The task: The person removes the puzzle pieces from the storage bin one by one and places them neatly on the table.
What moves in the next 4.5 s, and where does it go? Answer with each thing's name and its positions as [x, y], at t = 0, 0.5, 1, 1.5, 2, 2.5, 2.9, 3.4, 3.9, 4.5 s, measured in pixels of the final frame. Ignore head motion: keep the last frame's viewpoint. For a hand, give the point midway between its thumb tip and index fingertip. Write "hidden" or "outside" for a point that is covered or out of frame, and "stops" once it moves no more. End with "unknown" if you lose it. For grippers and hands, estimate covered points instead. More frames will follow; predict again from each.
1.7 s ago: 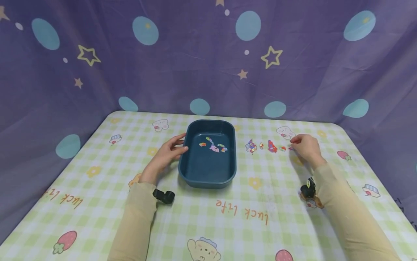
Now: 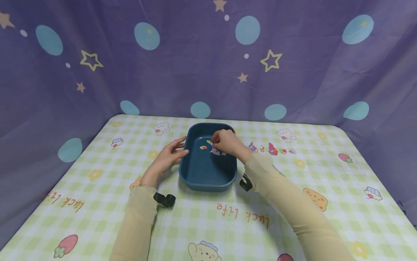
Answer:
pink-purple puzzle piece: [215, 152] [214, 152] [212, 153] [209, 155] [210, 151] [219, 141] [234, 136] [248, 143] [253, 155] [255, 159]
right hand: [208, 143] [208, 150] [208, 152] [205, 156] [205, 150] [216, 141] [229, 134] [244, 142] [249, 155] [252, 158]

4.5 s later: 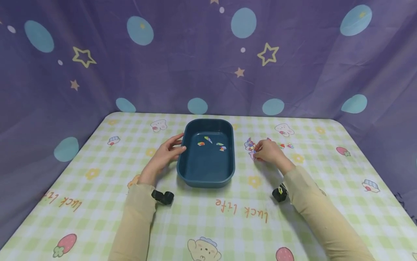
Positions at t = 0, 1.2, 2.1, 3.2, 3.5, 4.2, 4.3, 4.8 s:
long green and purple puzzle piece: [208, 139] [208, 139] [207, 139] [210, 147] [210, 147] [215, 135] [219, 134] [242, 130]
right hand: [250, 154] [220, 133] [204, 139] [206, 146] [207, 147] [213, 136] [215, 135] [239, 131]

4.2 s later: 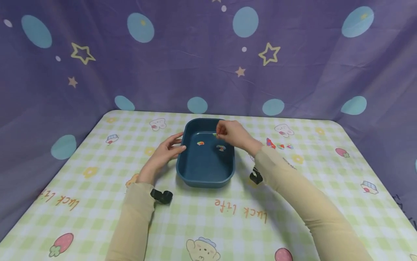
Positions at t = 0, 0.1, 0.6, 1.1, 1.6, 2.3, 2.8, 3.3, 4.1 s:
long green and purple puzzle piece: [216, 135] [219, 134] [243, 130] [256, 144] [262, 153] stops
right hand: [213, 136] [215, 135] [239, 131] [254, 144] [258, 152] [258, 154] [246, 142] [220, 134] [213, 148]

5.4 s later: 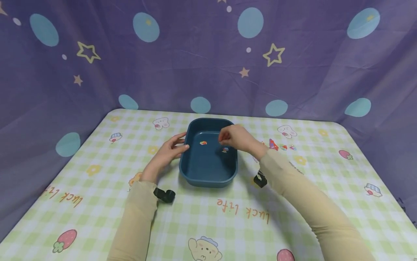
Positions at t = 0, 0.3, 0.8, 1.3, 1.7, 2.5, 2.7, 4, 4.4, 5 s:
small green puzzle piece: [220, 143] [231, 140] [251, 142] [268, 149] [275, 154] stops
right hand: [215, 143] [225, 139] [247, 141] [264, 149] [270, 153] [256, 145] [244, 139] [221, 151] [221, 151] [215, 145]

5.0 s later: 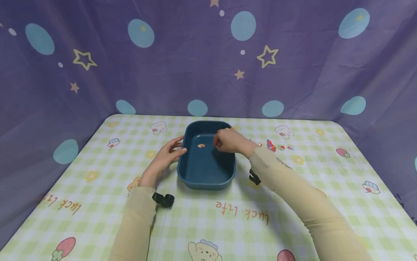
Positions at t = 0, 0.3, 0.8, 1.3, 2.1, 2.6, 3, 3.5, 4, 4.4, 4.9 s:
small blue and red puzzle piece: [218, 147] [223, 142] [243, 136] [269, 146] [284, 155] stops
right hand: [212, 147] [217, 141] [238, 136] [263, 143] [278, 153] [278, 155] [267, 144] [231, 129] [207, 139] [196, 148] [197, 149]

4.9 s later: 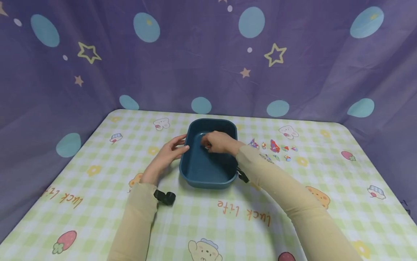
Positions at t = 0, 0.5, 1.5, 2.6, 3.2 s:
small orange puzzle piece: [207, 146] [209, 146] [214, 145] [263, 132] [288, 147]
right hand: [200, 148] [204, 150] [210, 145] [256, 133] [282, 146]

